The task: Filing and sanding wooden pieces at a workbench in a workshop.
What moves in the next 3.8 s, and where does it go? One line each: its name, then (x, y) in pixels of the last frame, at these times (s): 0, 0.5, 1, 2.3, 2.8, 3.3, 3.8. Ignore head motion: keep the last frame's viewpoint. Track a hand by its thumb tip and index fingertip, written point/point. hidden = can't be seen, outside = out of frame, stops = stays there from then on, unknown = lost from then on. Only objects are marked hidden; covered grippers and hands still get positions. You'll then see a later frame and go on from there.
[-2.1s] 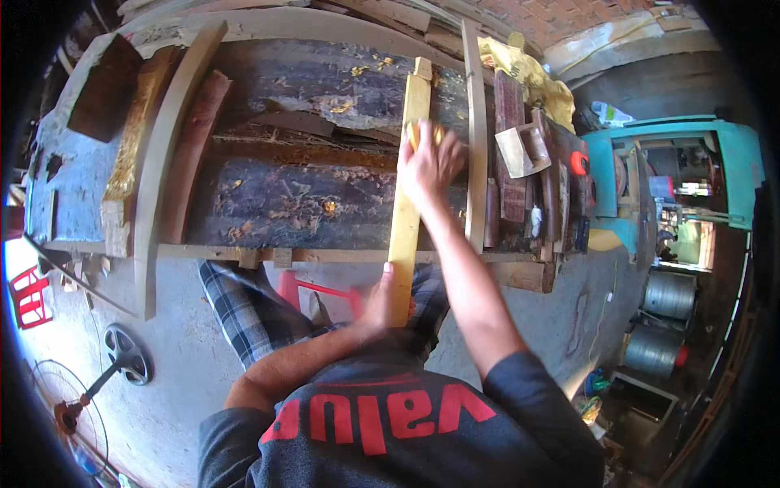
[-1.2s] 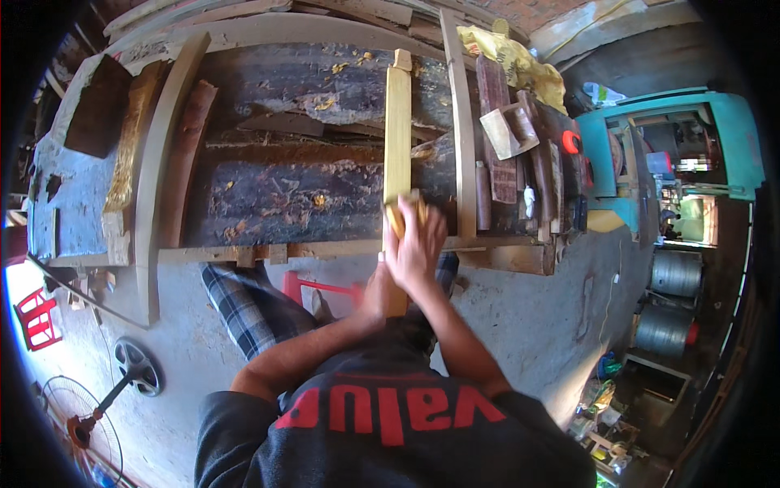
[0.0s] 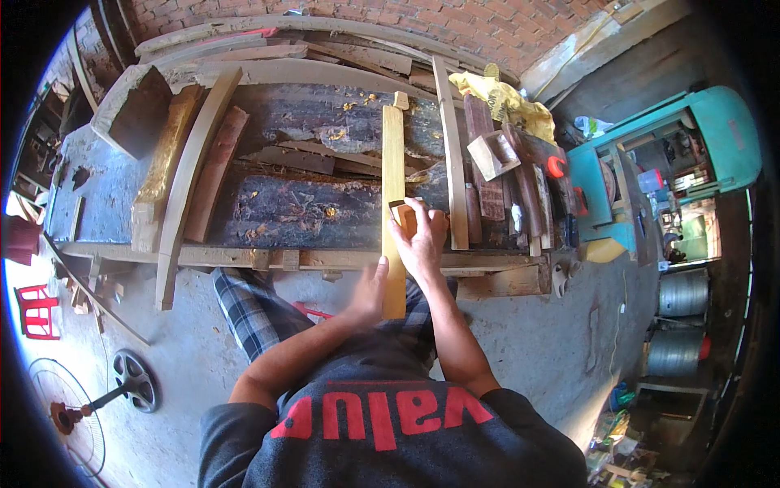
small yellow wooden box: (406, 213) hidden hidden (412, 183) (411, 188) (421, 214) (404, 147)
left hand: (379, 262)/(386, 269) (562, 293)/(570, 274) (436, 208)/(435, 195) (382, 218)/(379, 192) (383, 222)/(381, 193) (385, 271)/(386, 271) (381, 268)/(406, 287)
right hand: (394, 223)/(410, 203) (405, 231)/(419, 212) (388, 216)/(399, 197) (393, 186)/(409, 173) (394, 198)/(408, 183) (405, 210)/(432, 188) (389, 153)/(403, 144)

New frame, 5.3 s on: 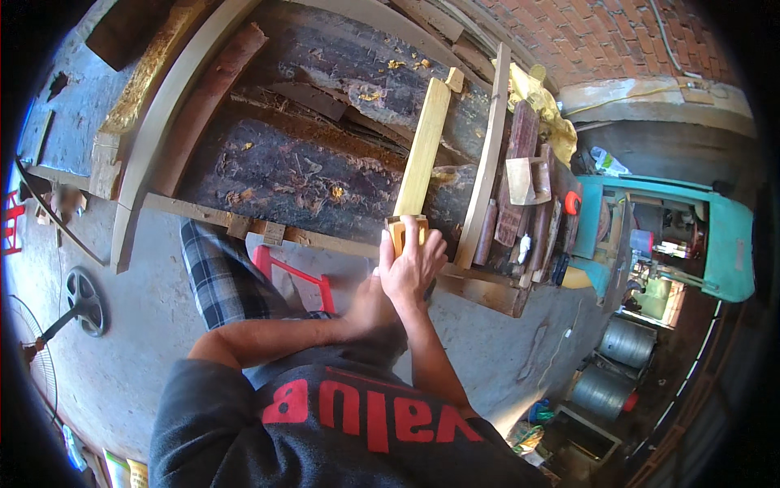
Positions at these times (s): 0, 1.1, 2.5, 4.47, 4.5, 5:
flat yellow wooden slat: (412, 195) (406, 211) (419, 186) (394, 197) stops
small yellow wooden box: (406, 231) (426, 186) (421, 209) (443, 228) (443, 227) (442, 217)
left hand: (378, 268)/(394, 274) (379, 264)/(394, 281) (378, 269)/(394, 282) (362, 243)/(376, 281) (362, 244)/(376, 281) (360, 249)/(377, 275)
right hand: (387, 229)/(408, 210) (405, 179)/(428, 164) (400, 204)/(421, 187) (425, 224)/(448, 211) (424, 225)/(447, 212) (424, 213)/(450, 195)

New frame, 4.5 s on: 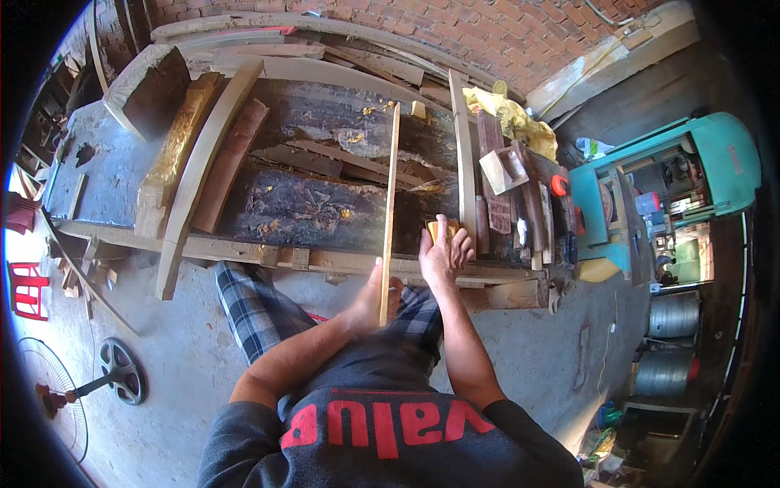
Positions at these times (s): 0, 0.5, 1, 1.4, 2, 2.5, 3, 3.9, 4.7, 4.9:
flat yellow wooden slat: (390, 207) (387, 206) (390, 164) (410, 160) (361, 199) (502, 205) (546, 206) (541, 213) stops
left hand: (377, 260)/(396, 290) (376, 264)/(396, 285) (383, 271)/(383, 268) (397, 282)/(386, 280) (387, 281)/(386, 280) (396, 288)/(398, 287) (383, 284)/(380, 286) (380, 290)/(376, 290) (384, 218)/(377, 201) (391, 220)/(380, 204)
right hand: (426, 233)/(442, 217) (422, 222)/(440, 201) (393, 240)/(390, 245) (408, 231)/(398, 234) (402, 278)/(405, 276) (479, 284)/(507, 269) (543, 251)/(561, 236) (435, 238)/(455, 214) (418, 240)/(429, 213) (418, 241)/(432, 212)

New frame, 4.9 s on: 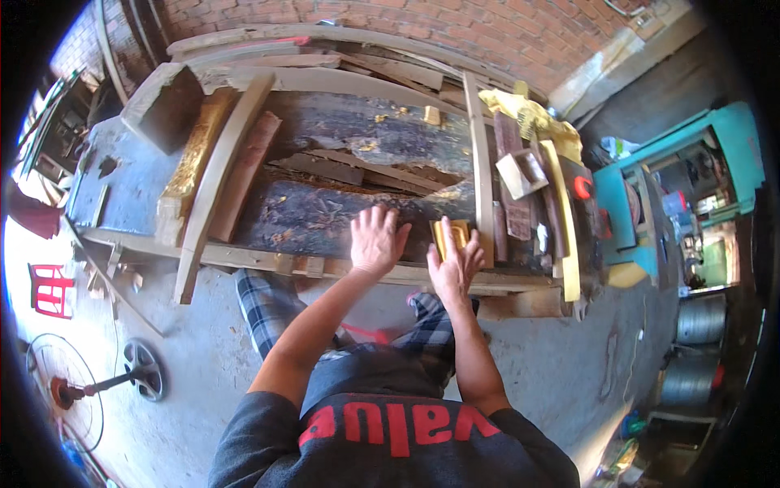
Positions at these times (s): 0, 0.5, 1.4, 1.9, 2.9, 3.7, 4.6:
small yellow wooden box: (451, 237) (449, 226) (446, 231) (446, 231) (447, 223) (521, 261) (569, 228)
long tan wooden strip: (481, 167) (481, 167) (481, 167) (481, 167) (481, 167) (475, 163) (411, 180)
left hand: (406, 228)/(394, 212) (404, 237)/(395, 217) (322, 206)/(310, 197) (325, 206)/(313, 197) (320, 207)/(309, 198) (480, 196)/(461, 188) (396, 218)/(384, 200)
right hand: (435, 249)/(447, 220) (434, 241)/(446, 212) (429, 252)/(439, 222) (428, 252)/(438, 221) (433, 240)/(442, 216) (504, 275)/(518, 251) (554, 232)/(571, 219)

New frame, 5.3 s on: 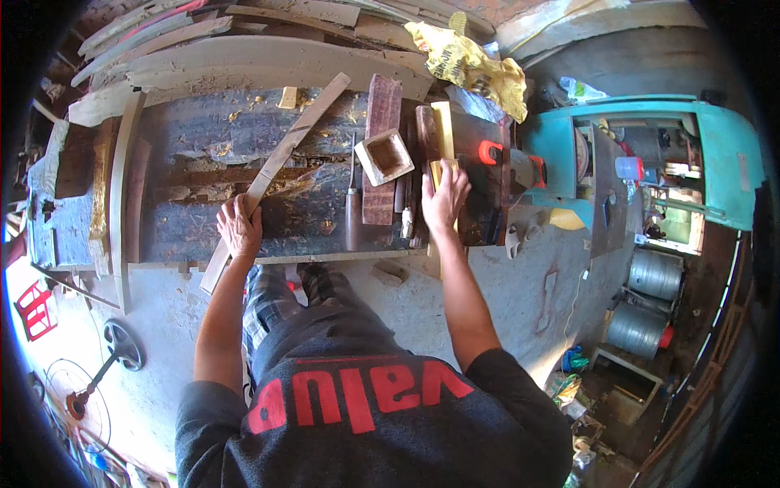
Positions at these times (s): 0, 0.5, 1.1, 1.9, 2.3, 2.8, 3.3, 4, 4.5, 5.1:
long tan wooden strip: (266, 177) (257, 182) (215, 196) (212, 205) (222, 201) (222, 199) (223, 193) stops
long flat metal file: (400, 193) (411, 190) (387, 168) (244, 187) (240, 189) (226, 187) (218, 177) (238, 186) (224, 181) (240, 185)
left hand: (256, 209)/(241, 194) (258, 208)/(243, 195) (229, 210)/(218, 194) (229, 203)/(220, 203) (220, 185)/(226, 190) stops
right hand: (423, 180)/(443, 162) (407, 211)/(414, 207) (393, 234)/(395, 227) (290, 210)/(300, 208) (280, 210)/(290, 205) (263, 203)/(274, 199) (257, 186)/(265, 182) (269, 197)/(279, 192) (266, 192)/(272, 190) (268, 195)/(278, 193)

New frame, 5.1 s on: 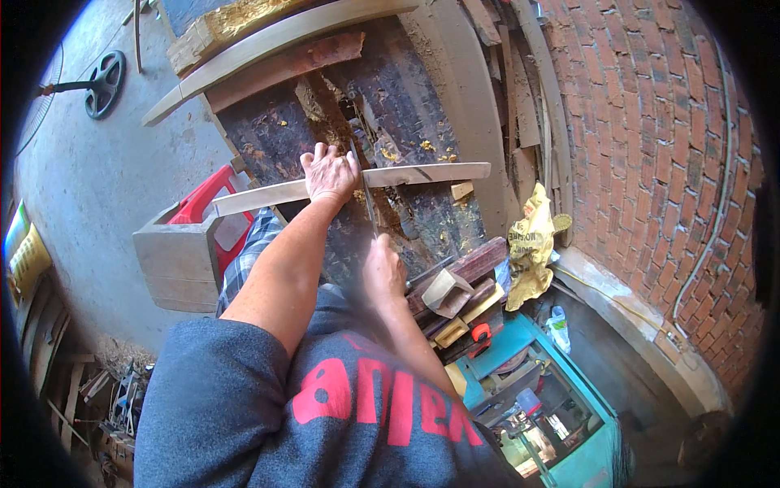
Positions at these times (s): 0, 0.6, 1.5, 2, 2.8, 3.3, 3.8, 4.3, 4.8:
long flat metal file: (366, 192) (353, 151) (361, 178) (364, 186) (362, 180) (353, 147) (357, 162) (362, 182) (359, 167)
right hand: (373, 229)/(378, 232) (369, 209)/(372, 211) (370, 217)/(373, 219) (370, 224)/(374, 225) (369, 226)/(372, 227) (368, 208)/(371, 210) (368, 217)/(372, 219) stops

